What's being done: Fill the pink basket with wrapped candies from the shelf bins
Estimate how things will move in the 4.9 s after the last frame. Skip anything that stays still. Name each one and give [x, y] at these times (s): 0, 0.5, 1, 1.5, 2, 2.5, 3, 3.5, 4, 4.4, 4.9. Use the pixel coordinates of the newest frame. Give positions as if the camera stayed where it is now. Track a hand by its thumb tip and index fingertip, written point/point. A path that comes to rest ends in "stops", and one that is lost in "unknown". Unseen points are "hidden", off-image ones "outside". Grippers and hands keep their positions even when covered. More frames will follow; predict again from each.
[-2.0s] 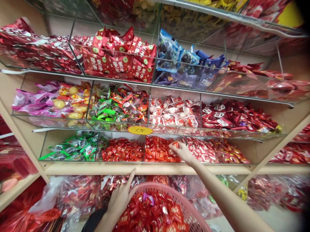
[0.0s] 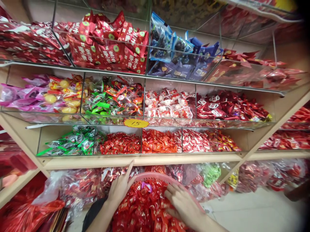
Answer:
pink plastic basket: [153, 208] [157, 201] [156, 197] [155, 197] [154, 199] [157, 211] [156, 215] [156, 218] [156, 217] [156, 217] [158, 213]
red wrapped candy: hidden hidden hidden hidden [163, 138] [161, 166] [158, 189] [157, 190] [156, 198] [157, 190] hidden
right hand: [169, 208]/[167, 199] [154, 146]/[158, 142] [157, 148]/[157, 143] [157, 143]/[157, 139] [159, 135]/[160, 133] [164, 164]/[161, 163] [154, 190]/[153, 187] [153, 192]/[151, 187] [151, 202]/[150, 200] [154, 191]/[152, 188] outside

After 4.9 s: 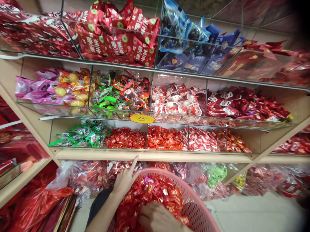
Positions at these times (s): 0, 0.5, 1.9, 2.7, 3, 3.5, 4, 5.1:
red wrapped candy: hidden hidden [169, 137] [152, 175] [151, 173] hidden hidden hidden
right hand: [143, 229]/[144, 224] [158, 161]/[155, 157] [168, 135]/[168, 135] [152, 171]/[151, 171] [155, 169]/[154, 170] [150, 220]/[146, 220] [153, 165]/[151, 165] [148, 145]/[149, 139]

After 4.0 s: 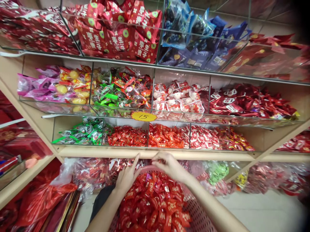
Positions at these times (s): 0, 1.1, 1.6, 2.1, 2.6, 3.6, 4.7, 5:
red wrapped candy: hidden hidden [154, 136] [164, 139] [149, 182] [161, 174] [158, 183] [161, 179]
right hand: [154, 163]/[152, 163] [149, 143]/[150, 137] [153, 140]/[153, 136] [162, 134]/[163, 134] [145, 188]/[147, 182] [156, 181]/[159, 177] [158, 192]/[155, 184] [157, 186]/[156, 178]

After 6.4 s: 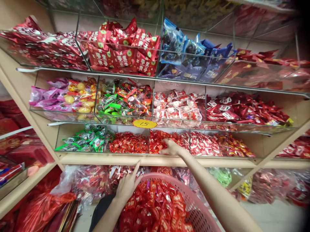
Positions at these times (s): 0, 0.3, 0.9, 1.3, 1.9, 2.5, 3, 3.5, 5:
red wrapped candy: hidden hidden hidden [161, 145] [168, 146] [167, 176] [165, 187] hidden [164, 178]
right hand: [160, 152]/[161, 142] [154, 154]/[160, 142] [155, 151]/[160, 145] [158, 148]/[161, 146] [164, 138]/[164, 139] [162, 182]/[161, 182] [164, 196]/[165, 196] unknown

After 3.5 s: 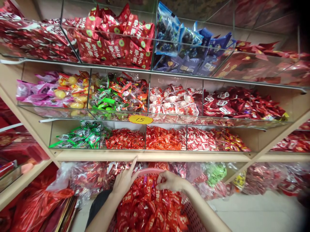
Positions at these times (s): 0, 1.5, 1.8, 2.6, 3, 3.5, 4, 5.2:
red wrapped candy: hidden hidden hidden hidden hidden [168, 134] [170, 132] [164, 174]

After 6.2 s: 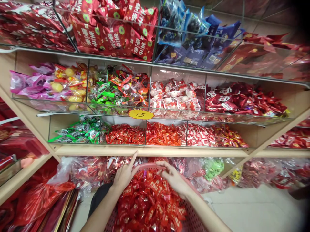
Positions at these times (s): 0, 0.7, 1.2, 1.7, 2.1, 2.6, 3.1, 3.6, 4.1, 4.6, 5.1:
pink plastic basket: [156, 203] [159, 202] [159, 200] [156, 193] [156, 187] [155, 187] [157, 198] stops
red wrapped candy: hidden hidden hidden hidden hidden [168, 132] [154, 157] [152, 188] hidden hidden hidden
right hand: [162, 172]/[156, 164] [144, 203]/[137, 199] [164, 146]/[161, 142] [162, 134]/[168, 133] [164, 136]/[167, 134] [167, 131]/[168, 132] [153, 159]/[154, 161] [151, 202]/[153, 193] [150, 194]/[154, 184] [156, 172]/[155, 173] [154, 176]/[153, 172]

